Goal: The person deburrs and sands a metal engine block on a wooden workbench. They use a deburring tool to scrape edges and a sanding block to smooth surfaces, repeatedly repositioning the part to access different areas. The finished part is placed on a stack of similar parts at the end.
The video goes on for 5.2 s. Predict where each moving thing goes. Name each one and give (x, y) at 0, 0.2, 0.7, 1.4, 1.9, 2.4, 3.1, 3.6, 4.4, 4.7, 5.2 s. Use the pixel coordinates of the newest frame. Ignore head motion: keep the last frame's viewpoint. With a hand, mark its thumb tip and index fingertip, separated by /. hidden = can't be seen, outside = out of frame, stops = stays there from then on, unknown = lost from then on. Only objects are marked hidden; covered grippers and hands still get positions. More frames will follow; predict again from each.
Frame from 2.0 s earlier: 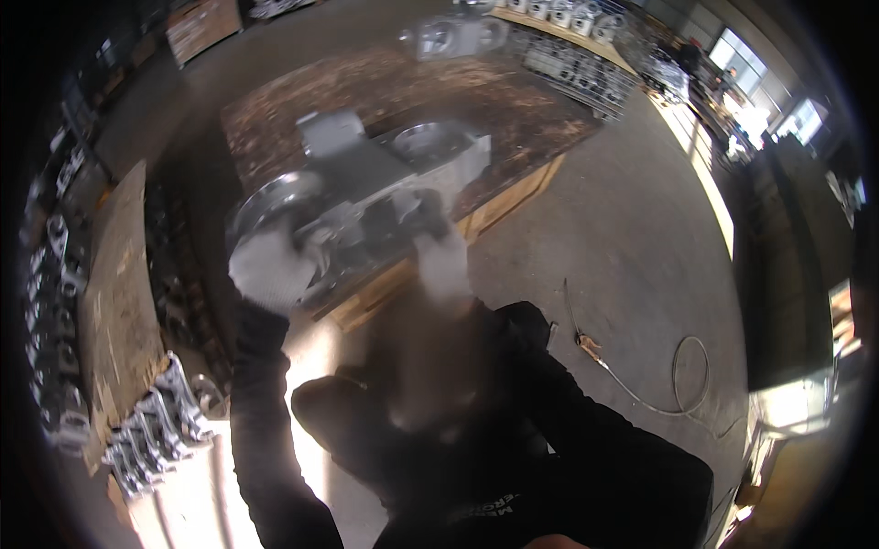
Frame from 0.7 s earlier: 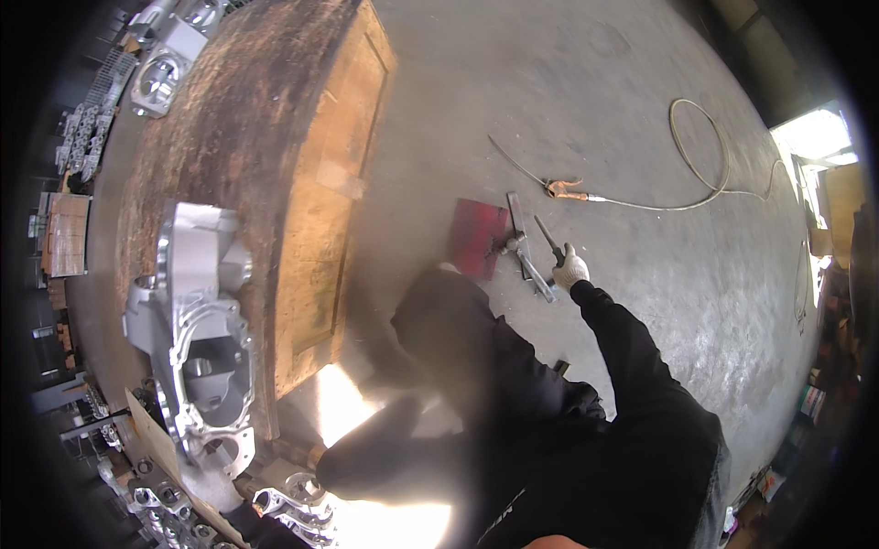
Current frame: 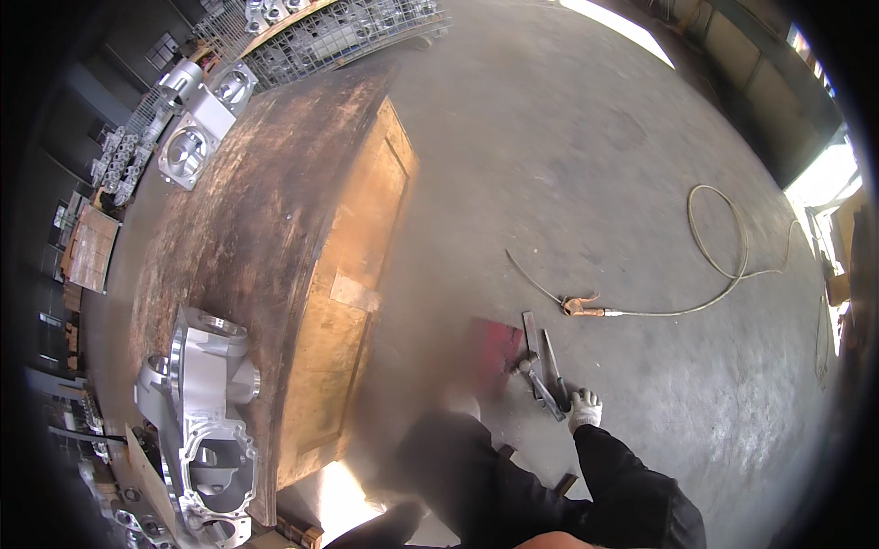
cast aluminium engine block: (200, 416) (203, 418) (202, 432) (204, 471) (200, 485) (203, 480) (210, 466) (202, 474) (191, 481) (190, 486) (196, 478)
blue-handled deburring tool: (577, 394) (574, 403) (573, 355) (273, 500) (280, 496) (280, 521) (278, 508) (266, 520) (171, 417) (171, 423) (201, 445)
left hand: (189, 497)/(187, 491) (191, 506)/(188, 495) (196, 502)/(178, 488) (202, 513)/(206, 510) (203, 521)/(208, 517) (202, 521)/(203, 509) (212, 519)/(201, 511) (208, 523)/(202, 514) (212, 510)/(217, 514) (226, 517)/(213, 515) (235, 516)/(221, 515)
right hand: (573, 409)/(573, 395) (572, 411)/(573, 403) (562, 364)/(570, 352) (277, 513)/(274, 496) (272, 506)/(280, 490) (271, 531)/(278, 517) (262, 509)/(276, 508) (259, 528)/(259, 509) (170, 427)/(172, 408) (173, 433)/(170, 418) (205, 456)/(199, 435)

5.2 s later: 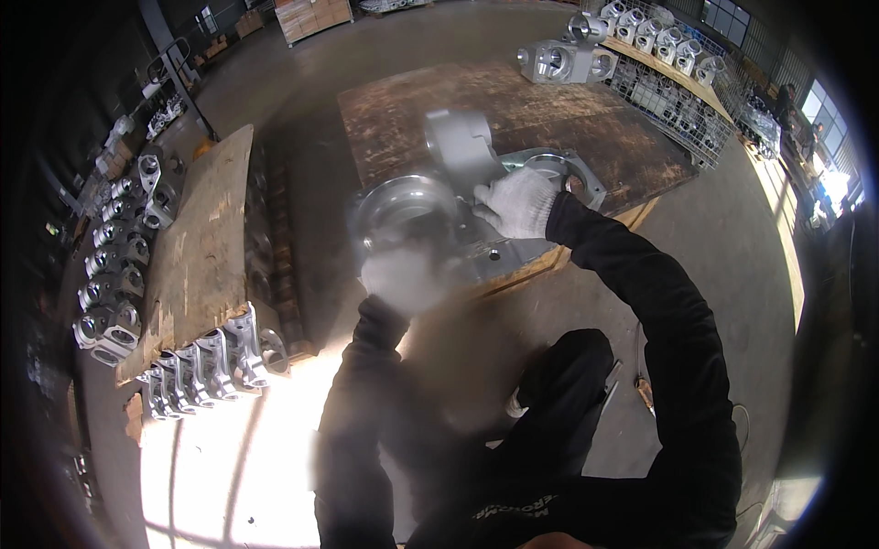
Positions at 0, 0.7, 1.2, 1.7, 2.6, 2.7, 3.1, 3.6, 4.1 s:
cast aluminium engine block: (474, 213) (487, 210) (488, 201) (488, 203) (484, 209) (479, 213) (471, 207) (428, 216) (427, 219)
blue-handled deburring tool: (482, 205) (594, 178) (579, 153) (574, 155) (622, 189) (599, 172) (367, 202) hidden hidden
left hand: (454, 265)/(428, 252) (437, 258)/(417, 250) (445, 261)/(413, 262) (446, 257)/(411, 263) (435, 260)/(418, 238) (441, 257)/(410, 239) (468, 249)/(443, 231) (470, 253)/(445, 240) (470, 262)/(452, 237)
right hand: (481, 212)/(493, 200) (591, 187)/(595, 169) (574, 157)/(573, 148) (575, 160)/(571, 151) (620, 197)/(618, 180) (597, 178)/(596, 158) (367, 211)/(372, 191) (372, 201)/(379, 184) (388, 205)/(390, 193)

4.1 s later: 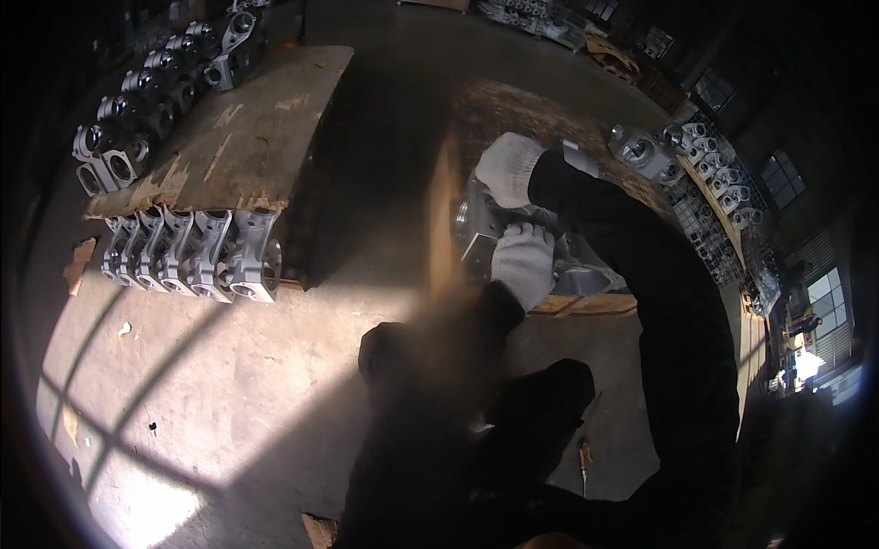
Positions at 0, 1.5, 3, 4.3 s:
cast aluminium engine block: (529, 220) (543, 232) (564, 228) (568, 243)
blue-handled deburring tool: hidden (661, 262) (644, 213) (624, 315)
left hand: (546, 272)/(541, 245) (438, 208)/(438, 204) (481, 258)/(466, 230) (474, 207)/(460, 185)
right hand: (500, 189)/(505, 181) (667, 247)/(655, 249) (646, 201)/(635, 210) (621, 307)/(625, 308)

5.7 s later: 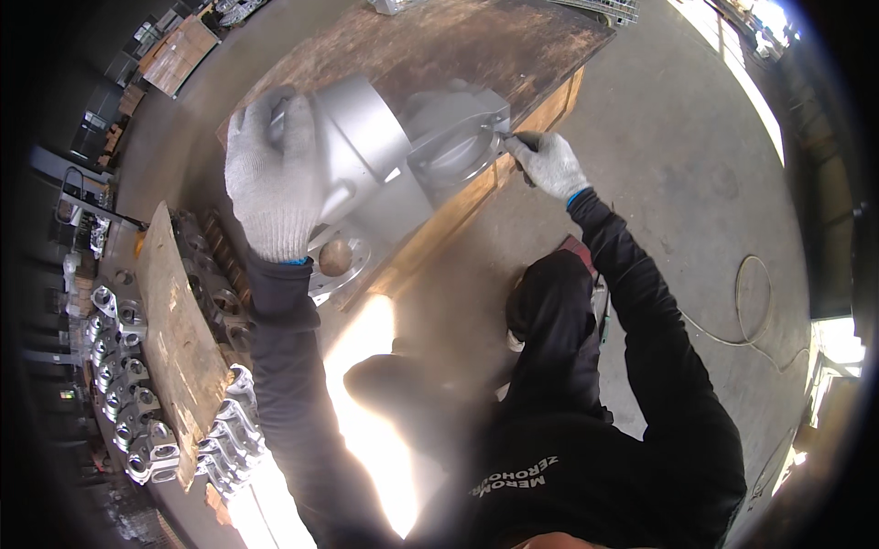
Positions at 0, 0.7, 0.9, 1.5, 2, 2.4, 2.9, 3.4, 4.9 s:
cast aluminium engine block: (391, 172) (382, 176) (382, 169) (344, 183) stops
blue-handled deburring tool: (516, 141) (520, 145) (501, 139) (481, 233) (458, 265) (475, 219) (472, 262) (340, 165) (417, 140)
left hand: (304, 103)/(289, 96) (320, 103)/(279, 90) (314, 102)/(278, 85) (226, 121)/(221, 119) (227, 115)/(225, 114) (226, 115)/(226, 114) (229, 113)/(229, 111) (239, 109)/(236, 107) (235, 114)/(223, 112)
right hand: (506, 140)/(508, 148) (530, 131)/(528, 124) (508, 122)/(513, 111) (481, 241)/(482, 223) (448, 270)/(455, 259) (462, 229)/(463, 219) (464, 259)/(463, 252) (331, 174)/(337, 155) (387, 160)/(404, 141)

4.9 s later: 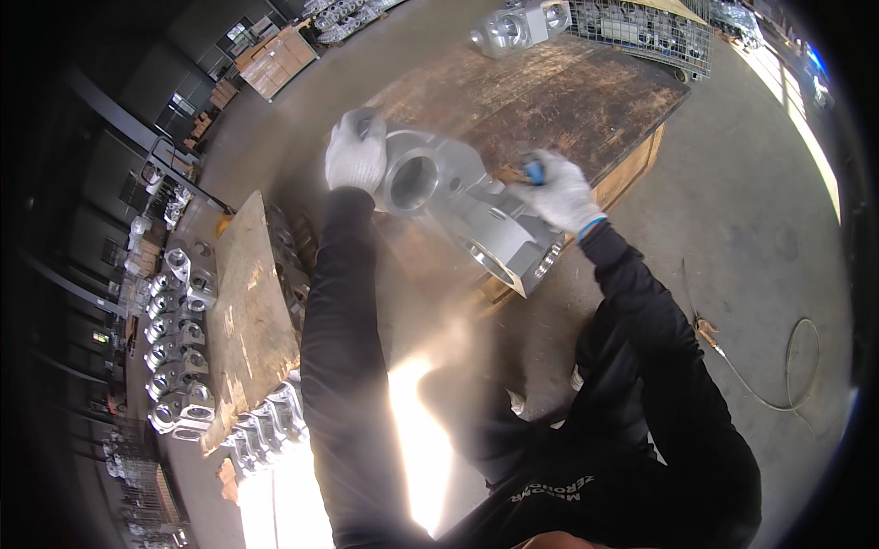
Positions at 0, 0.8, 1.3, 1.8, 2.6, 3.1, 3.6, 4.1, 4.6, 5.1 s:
cast aluminium engine block: (464, 206) (471, 211) (464, 185) (462, 187) (465, 189) (481, 189) (491, 191) stops
blue-handled deburring tool: (530, 173) (541, 311) (516, 286) (505, 291) (507, 292) (548, 261) (542, 245) (546, 229) (565, 241) (603, 188)
left hand: (377, 120)/(361, 116) (415, 112)/(405, 97) (395, 190)/(368, 185) (413, 220)/(400, 226) (411, 217)/(402, 226) (416, 212)/(401, 206) (417, 204)/(403, 203) (417, 207)/(404, 202) (416, 208)/(404, 199) (407, 207)/(399, 199)
right hand: (505, 185)/(518, 173) (521, 303)/(527, 281) (511, 292)/(511, 273) (501, 285)/(508, 277) (496, 291)/(498, 282) (540, 264)/(546, 252) (534, 246)/(540, 241) (536, 234)/(540, 233) (554, 243)/(558, 231) (596, 190)/(600, 184)

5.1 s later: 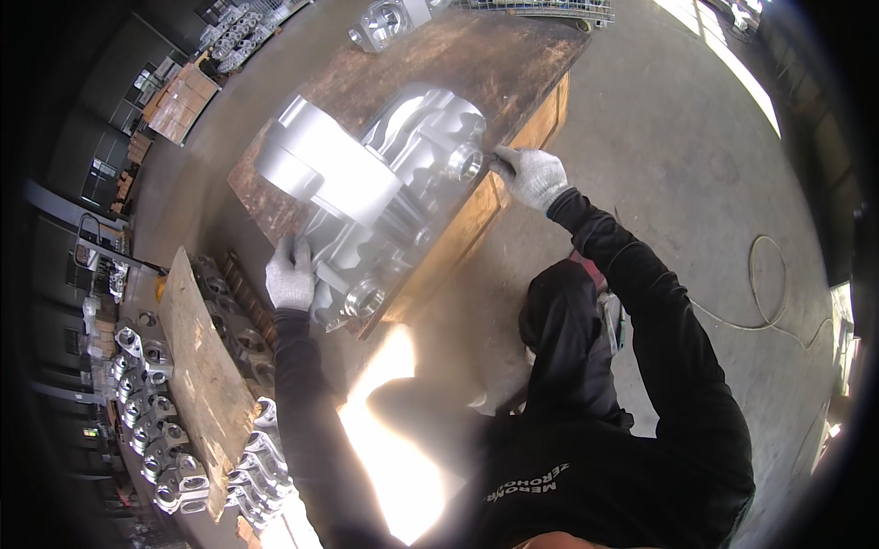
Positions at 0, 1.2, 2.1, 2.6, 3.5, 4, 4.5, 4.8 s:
blue-handled deburring tool: (503, 163) (512, 154) (482, 240) (479, 267) (483, 262) (380, 136) hidden hidden
left hand: (300, 240)/(294, 232) (274, 217)/(239, 202) (292, 138)/(275, 103) (295, 132)/(280, 101) (294, 129)/(270, 102) (276, 114)/(278, 105) (274, 115)/(282, 103) (267, 114)/(279, 105)
right hand: (495, 167)/(499, 160) (484, 157)/(495, 145) (481, 253)/(482, 231) (473, 270)/(477, 262) (474, 266)/(472, 253) (377, 144)/(380, 126) (361, 168)/(364, 162) (319, 166)/(327, 156)

